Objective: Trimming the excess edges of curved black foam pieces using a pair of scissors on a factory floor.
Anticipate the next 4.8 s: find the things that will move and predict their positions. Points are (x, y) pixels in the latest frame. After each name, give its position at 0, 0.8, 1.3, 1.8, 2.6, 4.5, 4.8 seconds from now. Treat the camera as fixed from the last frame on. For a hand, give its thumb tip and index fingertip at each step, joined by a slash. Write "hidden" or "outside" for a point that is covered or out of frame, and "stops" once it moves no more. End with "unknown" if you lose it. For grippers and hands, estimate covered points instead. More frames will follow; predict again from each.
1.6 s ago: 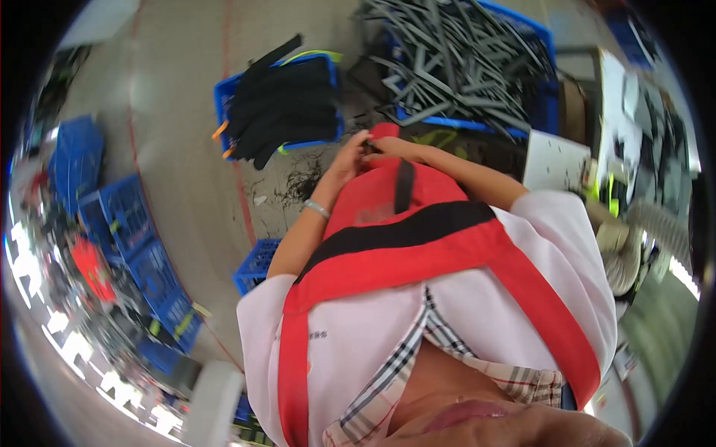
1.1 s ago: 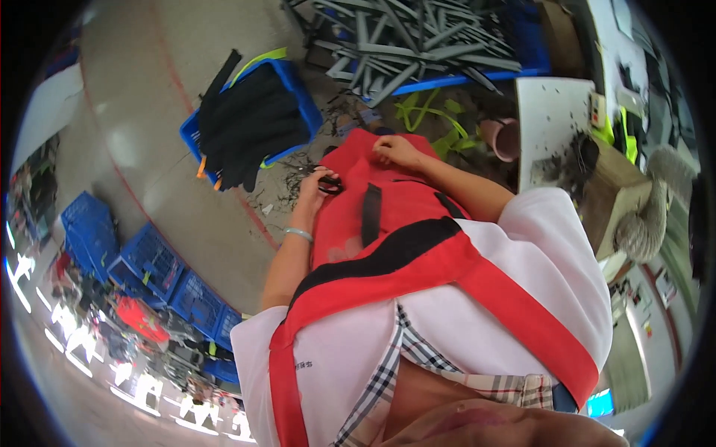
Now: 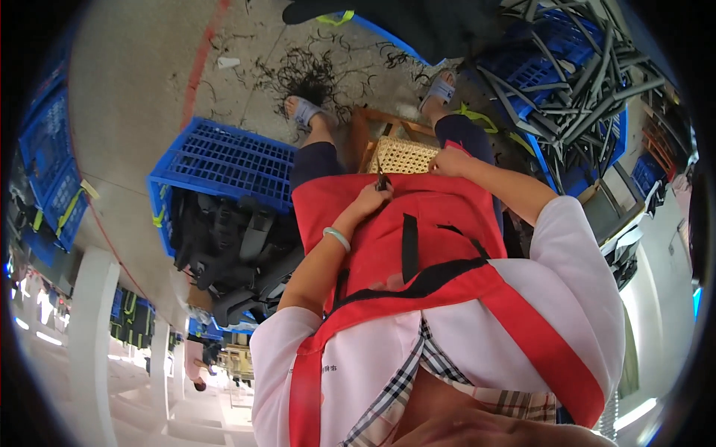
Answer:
black-handled scissors: (380, 179) (307, 84) (311, 86) (323, 87) (331, 99) (362, 80) (348, 87)
neon yellow-green fabric strap: (602, 238) (602, 238) (602, 238) (602, 238) (602, 238) (574, 128) (586, 121)
left hand: (390, 193)/(390, 191) (322, 83)/(321, 77) (330, 87)/(325, 76) (333, 82)/(332, 82) (339, 100)/(340, 100) (371, 88)/(368, 82) (362, 89)/(360, 81)
right hand: (434, 170)/(430, 164) (383, 139)/(378, 131) (374, 103)/(367, 96) (479, 129)/(481, 124) (474, 129)/(471, 126) (570, 141)/(575, 137) (527, 112)/(531, 108)

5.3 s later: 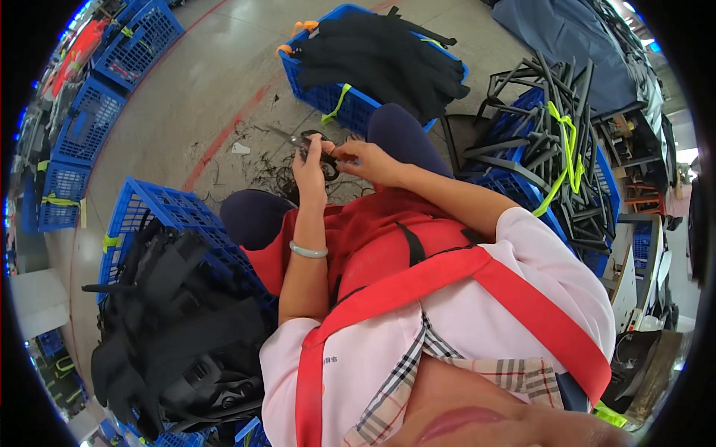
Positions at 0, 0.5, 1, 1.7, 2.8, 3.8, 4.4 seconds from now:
black-handled scissors: (310, 146) (297, 162) (318, 130) (434, 40) (420, 25) (374, 23) (270, 164)
left hand: (316, 140)/(322, 138) (302, 152)/(302, 158) (292, 157)/(300, 151) (324, 199)/(325, 196) (330, 214)/(330, 214) (323, 199)/(322, 207) (318, 187)/(318, 187)
right hand: (341, 170)/(336, 156) (311, 177)/(300, 163) (311, 144)/(312, 141) (424, 43)/(432, 46) (413, 29)/(420, 27) (370, 36)/(376, 35) (274, 174)/(277, 168)

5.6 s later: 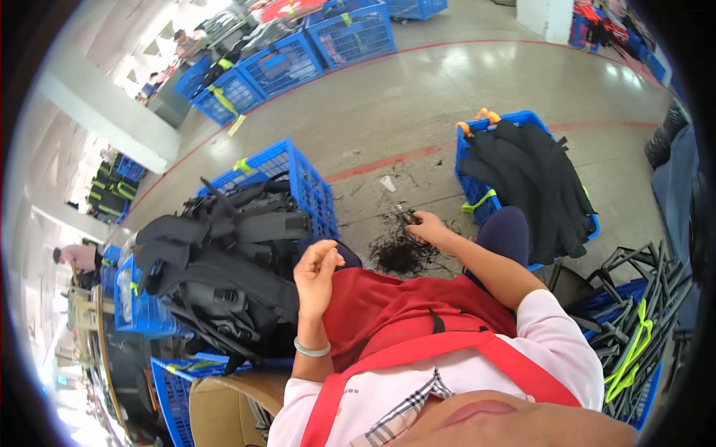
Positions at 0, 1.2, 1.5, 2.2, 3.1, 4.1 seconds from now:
black-handled scissors: (407, 220) (417, 216) (416, 219) (413, 224) (393, 187) (404, 180)
curved black foam piece: (185, 231) (185, 231) (185, 231) (178, 233) (340, 183) (348, 180)
left hand: (333, 252)/(336, 246) (192, 262)/(188, 258) (204, 263)/(198, 261) (174, 252)/(179, 252) (385, 248)/(386, 233) (376, 199)/(373, 190)
right hand: (406, 231)/(409, 226) (418, 224)/(420, 224) (417, 224)/(419, 224) (414, 229)/(417, 227) (380, 209)/(385, 200) (389, 195)/(394, 191)

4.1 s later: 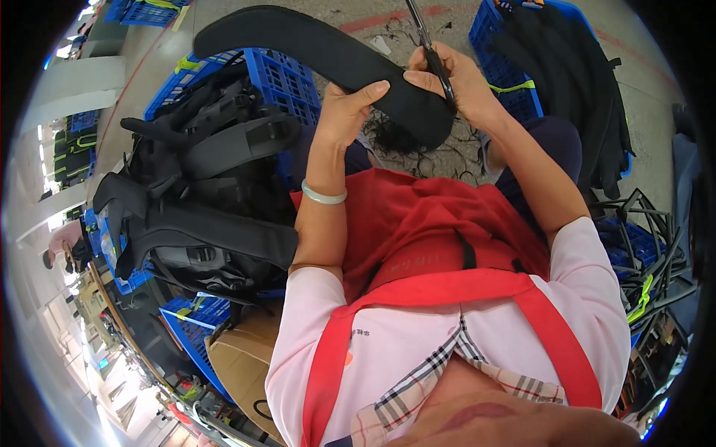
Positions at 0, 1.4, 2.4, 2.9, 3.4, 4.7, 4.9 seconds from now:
black-handled scissors: (432, 58) (419, 112) (423, 113) (418, 108) stops
curved black foam piece: (333, 56) (319, 70) (321, 75) (322, 70) (341, 88) (353, 95) (351, 93)
left hand: (384, 84)/(378, 69) (368, 99)/(360, 84) (367, 98)/(358, 82) (368, 95)/(363, 83) (342, 81)/(341, 68) (349, 89)/(351, 76) (340, 79)/(345, 67)
right hand: (408, 80)/(413, 71) (422, 144)/(426, 106) (429, 127)/(429, 109) (425, 132)/(427, 95) (421, 131)/(423, 101) stops

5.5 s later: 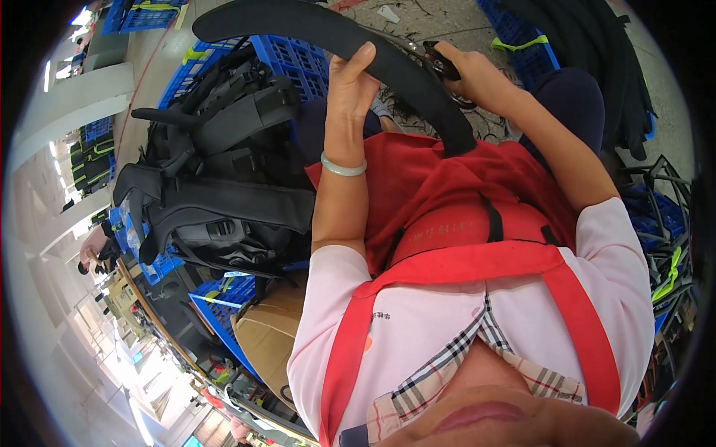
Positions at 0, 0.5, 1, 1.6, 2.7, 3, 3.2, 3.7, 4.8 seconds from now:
curved black foam piece: (360, 45) (365, 46) (368, 49) (375, 52) (373, 57) (378, 62) (384, 58) (377, 60) (369, 57)
left hand: (370, 47)/(362, 36) (371, 44)/(363, 33) (366, 48)/(361, 36) (373, 50)/(368, 37) (369, 47)/(365, 36) (361, 46)/(367, 32) (378, 49)/(372, 35) (363, 50)/(362, 30) (345, 41)/(338, 28)
right hand: (443, 83)/(435, 54) (437, 83)/(433, 49) (447, 85)/(434, 49) (439, 80)/(434, 51) (437, 83)/(430, 47) (435, 94)/(425, 50) (434, 86)/(427, 51) (441, 87)/(431, 49) (431, 92)/(430, 57)

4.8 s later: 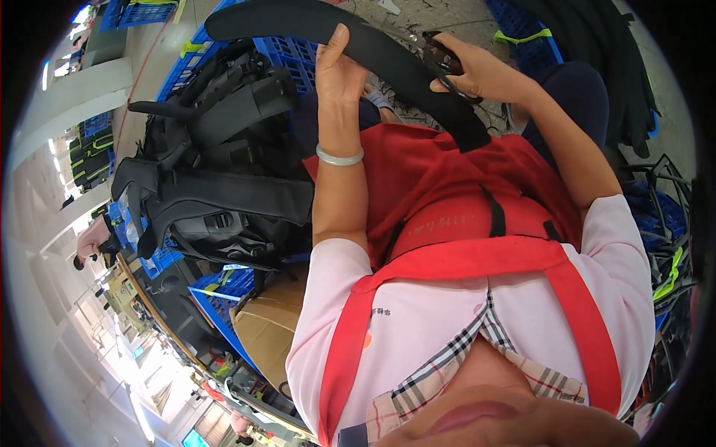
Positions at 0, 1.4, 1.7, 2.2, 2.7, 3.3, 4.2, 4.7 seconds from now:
left hand: (345, 31)/(338, 18) (356, 33)/(353, 16) (352, 33)/(350, 19) (351, 28)/(341, 17) (372, 34)/(359, 27) (368, 36)/(356, 28) (366, 34)/(353, 23) (358, 32)/(348, 20)
right hand: (432, 82)/(431, 47) (424, 82)/(432, 59) (423, 82)/(431, 62) (428, 74)/(434, 56) (419, 75)/(428, 50) (418, 80)/(426, 59) (418, 89)/(426, 54) (423, 85)/(431, 61)

